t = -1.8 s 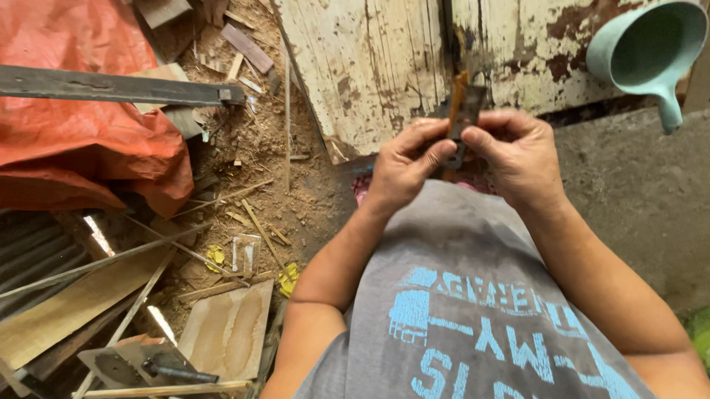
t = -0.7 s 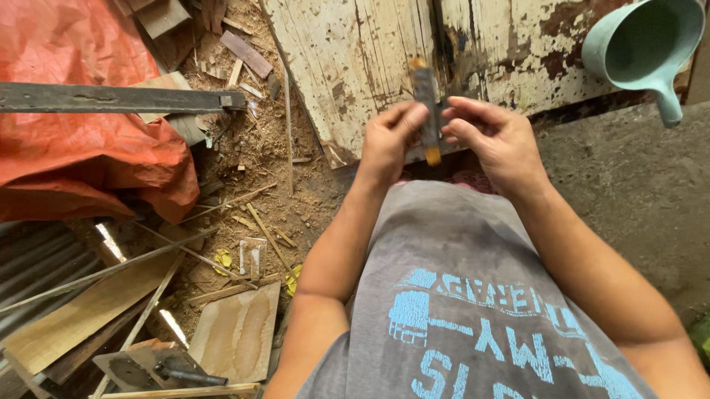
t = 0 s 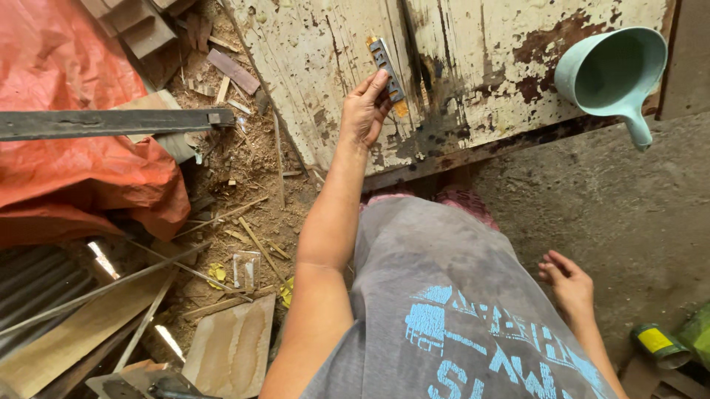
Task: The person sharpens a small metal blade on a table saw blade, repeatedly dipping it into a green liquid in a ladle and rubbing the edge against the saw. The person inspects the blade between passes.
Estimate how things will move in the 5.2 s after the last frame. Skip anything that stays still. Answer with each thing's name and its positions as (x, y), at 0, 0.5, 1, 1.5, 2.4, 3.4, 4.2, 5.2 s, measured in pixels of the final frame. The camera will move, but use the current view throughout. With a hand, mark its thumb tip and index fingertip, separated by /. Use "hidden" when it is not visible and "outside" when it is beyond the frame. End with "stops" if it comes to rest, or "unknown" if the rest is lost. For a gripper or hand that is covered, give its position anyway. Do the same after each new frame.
small slotted metal blade: (386, 69) (388, 56) (416, 61) (414, 61) (411, 64) (410, 73) (403, 48) (405, 45)
orange-brown wooden strip: (388, 76) (389, 64) (412, 57) (409, 56) (408, 61) hidden (399, 43) (401, 39)
left hand: (381, 75)/(386, 71) (388, 63)/(386, 57) (415, 53)/(405, 50) (407, 48)/(400, 45) (404, 56)/(398, 53) (404, 58)/(396, 53) (401, 40)/(392, 36) (401, 33)/(395, 27)
right hand: (548, 263)/(550, 251) (546, 273)/(545, 261) (574, 274)/(568, 259) (593, 270)/(586, 259) (587, 288)/(584, 281) (578, 290)/(572, 280) (571, 267)/(564, 257) (563, 273)/(555, 261)

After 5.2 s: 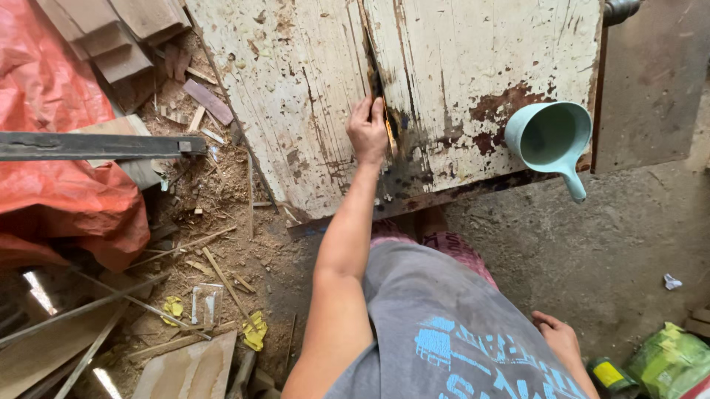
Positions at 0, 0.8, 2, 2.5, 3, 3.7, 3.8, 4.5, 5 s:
small slotted metal blade: (383, 109) (383, 107) (380, 100) (380, 101) (377, 100) (371, 99) (373, 103) (374, 101) hidden
orange-brown wooden strip: (379, 104) (380, 102) (378, 98) hidden hidden hidden hidden (372, 99) (516, 126)
left hand: (379, 100)/(375, 94) (379, 99)/(378, 97) (379, 96)/(371, 91) (377, 97)/(372, 92) (373, 95)/(368, 91) (368, 94)/(362, 90) (369, 97)/(362, 93) (372, 92)/(368, 89) (515, 143)/(504, 141)
right hand: (539, 319)/(531, 308) (540, 315)/(533, 304) (534, 313)/(526, 303) (531, 311)/(524, 300) (532, 314)/(526, 304) (528, 307)/(520, 296) (529, 312)/(520, 301) (522, 314)/(516, 301) (510, 298)/(504, 286)

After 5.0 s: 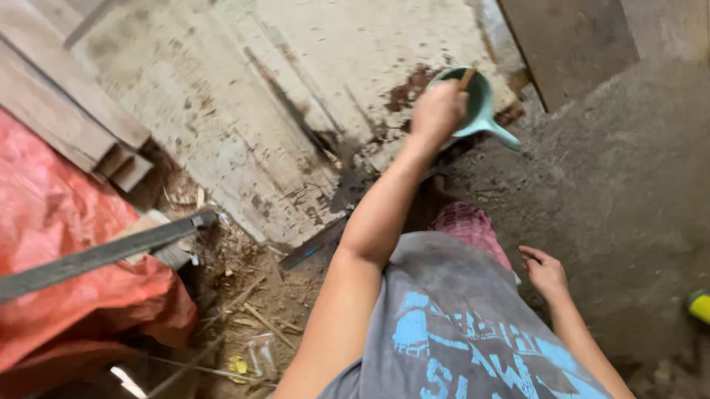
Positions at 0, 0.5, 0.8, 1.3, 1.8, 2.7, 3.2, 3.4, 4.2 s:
small slotted metal blade: hidden hidden hidden (467, 114) (509, 110) (602, 151) (614, 187) (622, 196) (618, 211)
orange-brown wooden strip: (464, 83) (460, 93) (458, 99) (453, 109) (465, 133) (524, 175) (539, 206) (541, 214) (541, 228)
left hand: (468, 100)/(458, 101) (460, 108)/(451, 102) (448, 106)/(447, 105) (471, 115)/(457, 112) (477, 115)/(469, 107) (556, 167)/(551, 152) (568, 206)/(572, 181) (575, 214)/(577, 192) (572, 226)/(570, 209)
right hand: (527, 256)/(520, 244) (564, 197)/(556, 188) (570, 157)/(560, 148) (506, 114)/(499, 118) (535, 115)/(530, 112) (646, 146)/(632, 133) (654, 185)/(640, 163) (664, 199)/(637, 170) (648, 217)/(625, 203)

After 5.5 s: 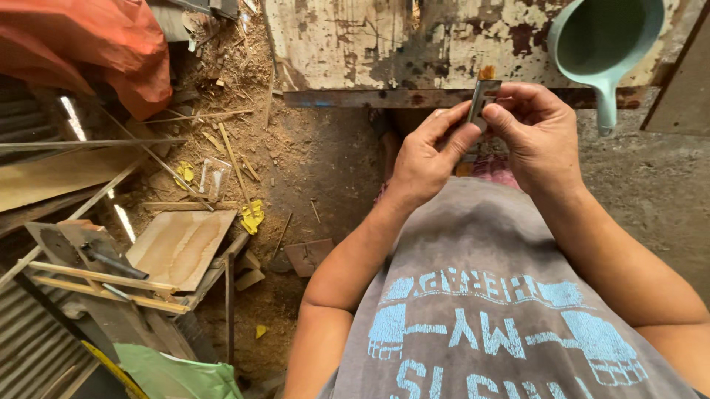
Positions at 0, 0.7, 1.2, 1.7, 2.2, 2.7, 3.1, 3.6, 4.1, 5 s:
small slotted metal blade: (480, 107) (481, 83) (486, 74) (477, 57) outside outside outside outside outside (607, 37)
orange-brown wooden strip: (477, 111) (482, 90) (486, 83) (477, 68) (424, 0) outside outside outside outside (610, 39)
left hand: (475, 132)/(478, 104) (472, 99)/(473, 80) (479, 92)/(477, 81) (475, 73)/(472, 64) outside outside outside outside outside (539, 20)/outside
right hand: (491, 111)/(497, 91) (492, 91)/(490, 73) (495, 86)/(489, 71) (487, 66)/(475, 64) outside outside outside outside outside (625, 32)/(626, 30)

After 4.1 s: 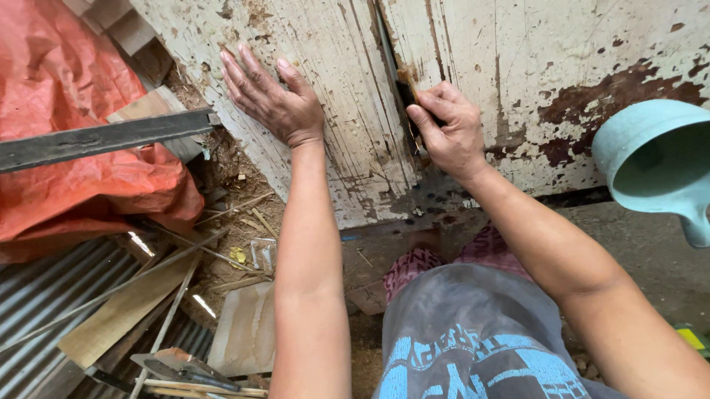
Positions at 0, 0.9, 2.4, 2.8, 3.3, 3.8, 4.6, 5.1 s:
small slotted metal blade: (408, 100) outside (686, 214) (593, 201) (453, 106) (396, 99) (379, 89) (371, 91)
orange-brown wooden strip: (415, 93) outside (685, 218) (593, 204) (455, 110) (402, 96) (384, 83) (378, 85)
left hand: (277, 65)/(238, 46) (665, 241)/(688, 223) (655, 267)/(642, 244) (338, 197)/(333, 192) (244, 36)/(195, 19) (250, 50)/(204, 30) (228, 52)/(180, 31) (223, 54)/(168, 33)
right hand: (411, 105)/(409, 88) outside outside/(693, 208) (621, 202)/(598, 197) (466, 102)/(454, 98) (398, 102)/(397, 97) (380, 93)/(379, 82) (375, 97)/(375, 79)

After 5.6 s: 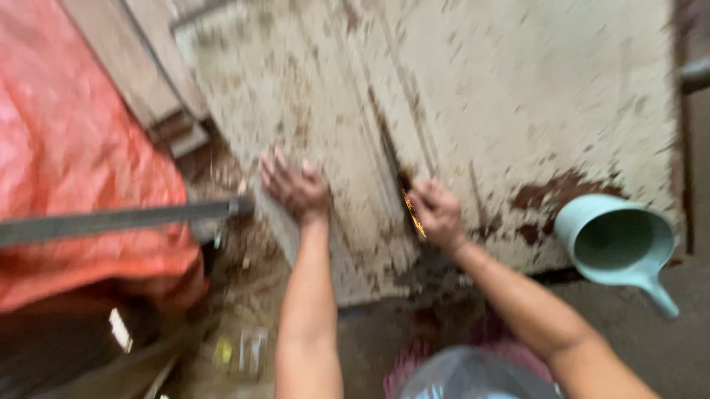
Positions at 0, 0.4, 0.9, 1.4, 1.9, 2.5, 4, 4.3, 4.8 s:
small slotted metal blade: (409, 197) (414, 187) (415, 188) (416, 189) (413, 188) (414, 183) stops
orange-brown wooden strip: (413, 192) (419, 182) (420, 184) (422, 187) (419, 185) stops
right hand: (411, 195)/(411, 186) (416, 190)/(414, 179) (417, 190)/(416, 181) (418, 190)/(417, 181) (415, 189)/(411, 183) stops

